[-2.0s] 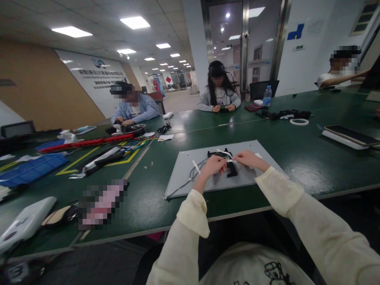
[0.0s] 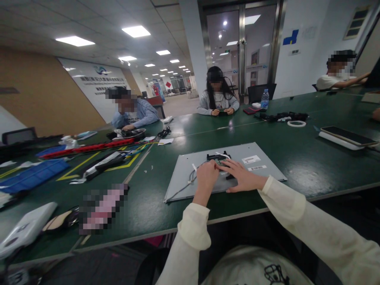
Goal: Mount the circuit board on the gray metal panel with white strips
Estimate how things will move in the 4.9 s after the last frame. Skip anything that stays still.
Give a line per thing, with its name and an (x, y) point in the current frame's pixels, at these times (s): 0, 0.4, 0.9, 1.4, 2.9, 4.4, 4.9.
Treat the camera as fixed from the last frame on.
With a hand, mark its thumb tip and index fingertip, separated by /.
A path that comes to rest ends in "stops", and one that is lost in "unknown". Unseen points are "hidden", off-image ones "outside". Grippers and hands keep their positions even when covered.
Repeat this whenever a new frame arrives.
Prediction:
gray metal panel: (223, 172) (228, 162) (255, 153) (281, 149) (293, 149) stops
circuit board with black frame and cables: (219, 161) (219, 161) (219, 161) (219, 161) (274, 149) hidden hidden
left hand: (214, 166)/(215, 167) (213, 163)/(213, 167) (215, 165)/(215, 170) (218, 169)/(218, 175) (212, 164)/(213, 173) (207, 161)/(206, 171) (210, 162)/(209, 172)
right hand: (228, 194)/(219, 167) (224, 178)/(221, 158) (235, 157)/(239, 146) (253, 146)/(260, 141) (278, 137)/(283, 133) unknown

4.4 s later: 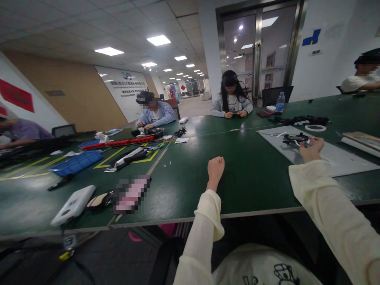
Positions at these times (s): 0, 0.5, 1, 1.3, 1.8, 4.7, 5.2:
circuit board with black frame and cables: hidden hidden (291, 131) (249, 151) (237, 164) hidden (235, 164)
straight white strip: (281, 134) (281, 134) (281, 134) (281, 134) (281, 134) (215, 165) (219, 166)
wavy white strip: hidden hidden (297, 139) (257, 157) (247, 171) hidden hidden
left hand: (222, 158)/(220, 167) (225, 159)/(223, 168) (226, 161)/(225, 170) (224, 159)/(225, 162) (238, 167)/(235, 163) unknown

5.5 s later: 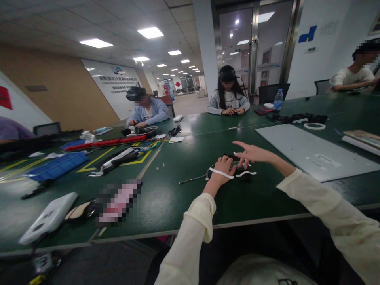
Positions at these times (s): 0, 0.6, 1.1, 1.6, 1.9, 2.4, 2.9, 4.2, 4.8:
gray metal panel: (310, 150) (313, 148) (304, 149) (285, 154) (263, 163) (243, 170) (237, 173) stops
circuit board with black frame and cables: (236, 165) (238, 164) (236, 164) (230, 154) (231, 145) (238, 149) (236, 162) (230, 165) (230, 165)
straight white strip: (221, 173) (220, 173) (219, 169) (209, 164) (208, 158) (215, 160) (219, 169) (191, 180) (175, 205)
wavy white strip: (246, 173) (249, 172) (251, 171) (249, 160) (256, 152) (264, 155) (255, 168) (248, 174) (248, 174)
curved white strip: (242, 157) (244, 157) (244, 156) (238, 145) (240, 134) (247, 139) (244, 153) (239, 157) (239, 157)
left hand: (235, 167)/(233, 163) (236, 169)/(233, 162) (237, 171)/(233, 161) (229, 162)/(224, 153) (229, 155)/(223, 144) (237, 159)/(229, 147) (236, 170)/(230, 161) (214, 183)/(209, 166) (198, 193)/(195, 180)
right hand: (235, 155)/(234, 143) (269, 146)/(270, 143) (264, 150)/(264, 146) (251, 161)/(248, 155) (240, 182)/(232, 174) (243, 210)/(226, 199) (243, 212)/(225, 199) (242, 212)/(224, 201) (241, 215)/(222, 202)

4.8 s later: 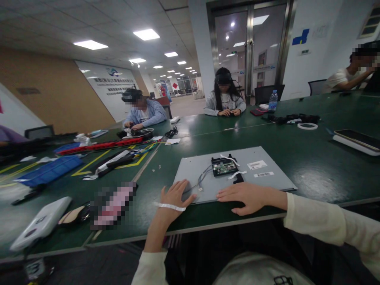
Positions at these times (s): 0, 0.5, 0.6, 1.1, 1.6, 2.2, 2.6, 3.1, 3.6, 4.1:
straight white strip: (170, 207) (168, 213) (168, 212) (167, 214) (211, 162) (219, 163) stops
left hand: (193, 195)/(190, 182) (192, 198)/(189, 185) (192, 198)/(189, 185) (190, 197)/(188, 186) (225, 156)/(226, 152) (227, 159)/(227, 154) (227, 159)/(230, 156) stops
right hand: (234, 215)/(217, 203) (229, 177)/(223, 154) (229, 178)/(223, 154) (230, 176)/(225, 153) (237, 155)/(234, 149) (240, 158)/(238, 158) (240, 160)/(238, 160) (238, 161)/(236, 159) (236, 160)/(236, 162) (238, 156)/(237, 158)

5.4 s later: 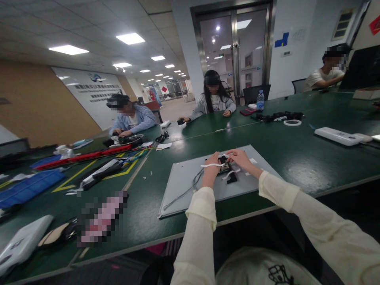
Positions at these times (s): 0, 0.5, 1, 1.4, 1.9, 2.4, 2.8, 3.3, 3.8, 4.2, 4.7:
straight white strip: (212, 165) (213, 165) (212, 165) (213, 165) (214, 166) (213, 166) (213, 166) (214, 167) (214, 167) (212, 166) (211, 175)
wavy white strip: (231, 173) (231, 173) (231, 173) (231, 173) (231, 173) (231, 173) (231, 173) (229, 174) (229, 174) (228, 165) (229, 166)
left hand: (218, 161)/(219, 153) (219, 161)/(222, 158) (219, 161)/(222, 159) (219, 163)/(222, 160) (218, 163)/(222, 160) (218, 162)/(221, 160) (218, 160)/(220, 159) (221, 160)/(222, 161) (221, 160)/(222, 161) (220, 156)/(223, 156) (226, 165)/(226, 174)
right hand: (228, 156)/(226, 155) (232, 159)/(228, 156) (232, 161)/(229, 158) (232, 162)/(230, 159) (233, 162)/(231, 157) (234, 163)/(231, 156) (236, 158)/(233, 158) (232, 171)/(236, 173) (232, 171)/(238, 173) (229, 164)/(232, 166) (232, 163)/(235, 165)

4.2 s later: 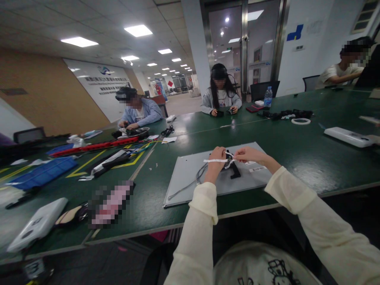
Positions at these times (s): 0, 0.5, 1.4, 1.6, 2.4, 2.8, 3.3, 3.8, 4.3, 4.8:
straight white strip: (216, 161) (215, 169) (220, 175) (219, 175) (218, 178) (218, 178) (218, 178) (215, 178) (216, 179) (225, 168)
wavy white strip: (232, 161) (232, 162) (236, 168) (236, 169) (235, 170) (235, 169) (234, 170) hidden hidden hidden
left hand: (224, 151)/(226, 152) (229, 160)/(229, 169) (231, 171)/(228, 173) (231, 171)/(227, 173) (226, 173)/(224, 175) (231, 173)/(225, 174) (227, 173)/(225, 174) stops
right hand: (233, 159)/(236, 162) (236, 159)/(238, 161) (238, 168)/(238, 163) (241, 166)/(243, 161) (244, 165)/(244, 161) (240, 167)/(241, 161) (238, 168)/(234, 161) (231, 183)/(224, 181) (232, 183)/(226, 181) (235, 171)/(230, 170)

